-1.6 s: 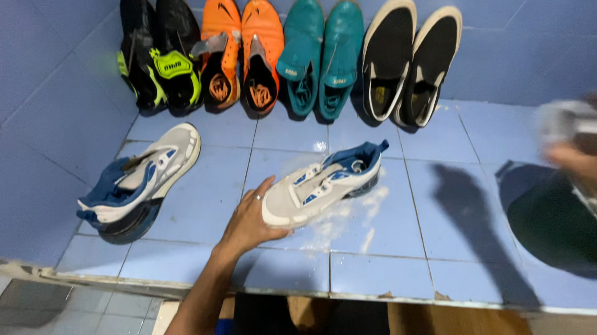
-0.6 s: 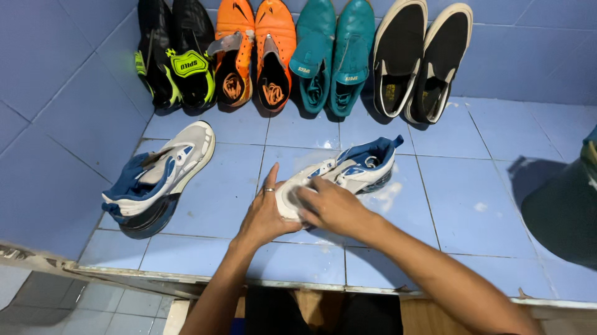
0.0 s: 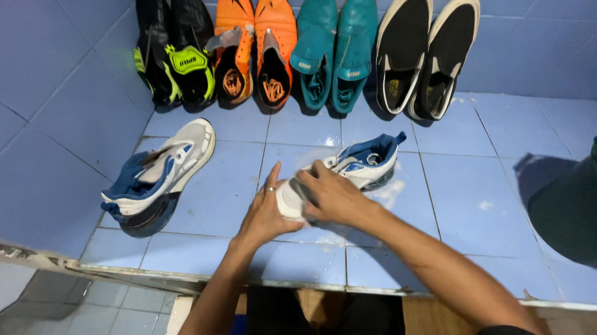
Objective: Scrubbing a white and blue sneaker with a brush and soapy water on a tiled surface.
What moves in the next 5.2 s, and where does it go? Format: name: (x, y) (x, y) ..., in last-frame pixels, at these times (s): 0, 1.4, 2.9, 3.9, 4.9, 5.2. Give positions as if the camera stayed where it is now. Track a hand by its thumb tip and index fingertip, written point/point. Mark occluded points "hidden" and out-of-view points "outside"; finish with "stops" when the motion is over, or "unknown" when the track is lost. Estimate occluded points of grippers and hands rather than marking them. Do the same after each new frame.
right hand: (305, 207)/(297, 178) (297, 211)/(288, 195) (291, 200)/(283, 176) (301, 211)/(290, 192) (312, 206)/(299, 182) (306, 206)/(295, 182)

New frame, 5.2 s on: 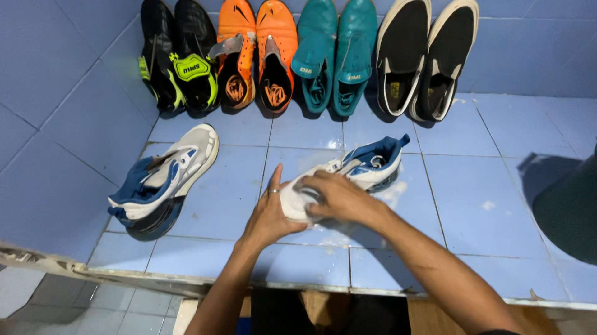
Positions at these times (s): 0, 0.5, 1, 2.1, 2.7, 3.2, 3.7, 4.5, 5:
small white scrub brush: (307, 194) (293, 198) (307, 183) (315, 204) (315, 205) (307, 216) (313, 203) (303, 218) (313, 213)
right hand: (309, 209)/(297, 186) (297, 208)/(286, 186) (310, 199)/(302, 177) (319, 217)/(307, 200) (322, 222)/(311, 204) (313, 235)/(304, 222) (313, 220)/(309, 197) (305, 235)/(298, 218) (312, 229)/(308, 216)

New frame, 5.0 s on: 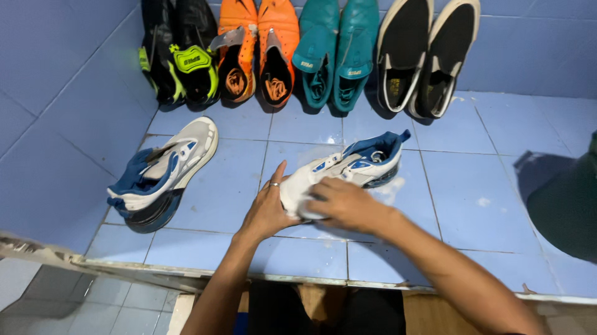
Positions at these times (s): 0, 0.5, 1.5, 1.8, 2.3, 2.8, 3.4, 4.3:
small white scrub brush: (311, 207) (304, 219) (293, 216) (295, 217) (315, 210) (318, 196) (315, 196) (306, 180)
right hand: (309, 223)/(305, 209) (303, 232)/(300, 221) (294, 229)/(292, 221) (296, 230)/(293, 221) (316, 226)/(308, 212) (318, 212)/(314, 193) (316, 214)/(309, 189) (302, 197)/(302, 173)

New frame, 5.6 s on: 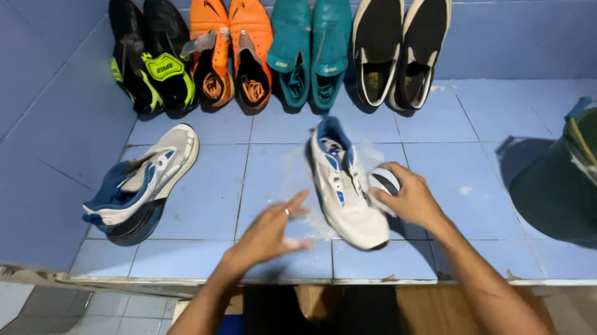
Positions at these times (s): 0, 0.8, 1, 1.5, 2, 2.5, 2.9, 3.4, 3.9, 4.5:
white and blue sneaker: (345, 186) (321, 185) (321, 185) (318, 186) (321, 185) (320, 184) stops
small white scrub brush: (383, 183) (368, 170) (379, 168) (374, 175) (356, 195) (364, 187) (337, 192) (347, 192) (327, 197) (353, 185)
left hand: (312, 251)/(311, 191) (310, 206)/(296, 187) (302, 206)/(292, 185) (302, 206)/(289, 192) (301, 199)/(287, 190) (303, 200)/(287, 193) stops
right hand: (375, 196)/(378, 170) (364, 185)/(369, 159) (376, 181)/(384, 153) (368, 191)/(374, 164) (348, 207)/(356, 182) (354, 200)/(369, 172) (331, 202)/(340, 180) (337, 203)/(347, 179) (316, 208)/(329, 181) (341, 197)/(358, 173)

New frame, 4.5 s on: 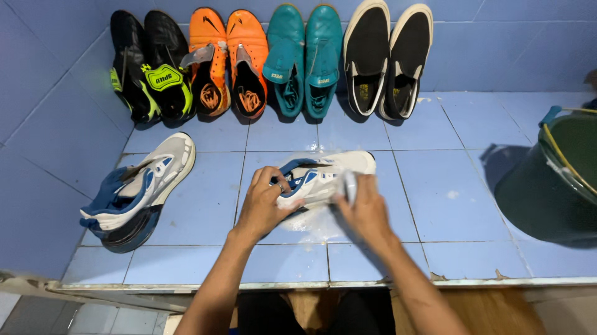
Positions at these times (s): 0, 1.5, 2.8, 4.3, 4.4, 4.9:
small white scrub brush: (348, 186) (332, 190) (331, 193) (375, 176) (387, 173) (353, 182)
right hand: (336, 197)/(353, 174) (318, 197)/(334, 174) (320, 204)/(333, 180) (365, 184)/(383, 159) (375, 184)/(393, 158) (355, 198)/(352, 176)

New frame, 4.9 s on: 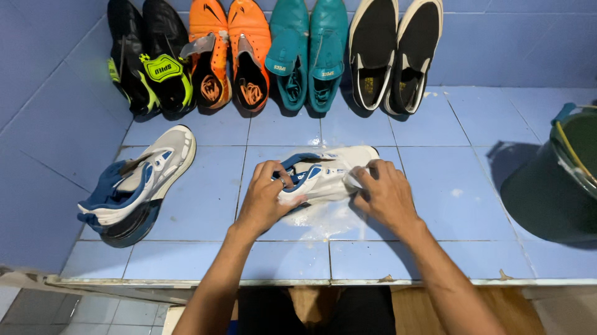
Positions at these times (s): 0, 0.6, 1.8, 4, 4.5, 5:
small white scrub brush: (357, 179) (333, 183) (312, 198) hidden hidden hidden
left hand: (302, 200)/(289, 191) (302, 200)/(288, 190) (295, 192)/(291, 184) (299, 190)/(286, 179) stops
right hand: (359, 195)/(356, 173) (335, 203)/(331, 179) (313, 215)/(305, 198) unknown

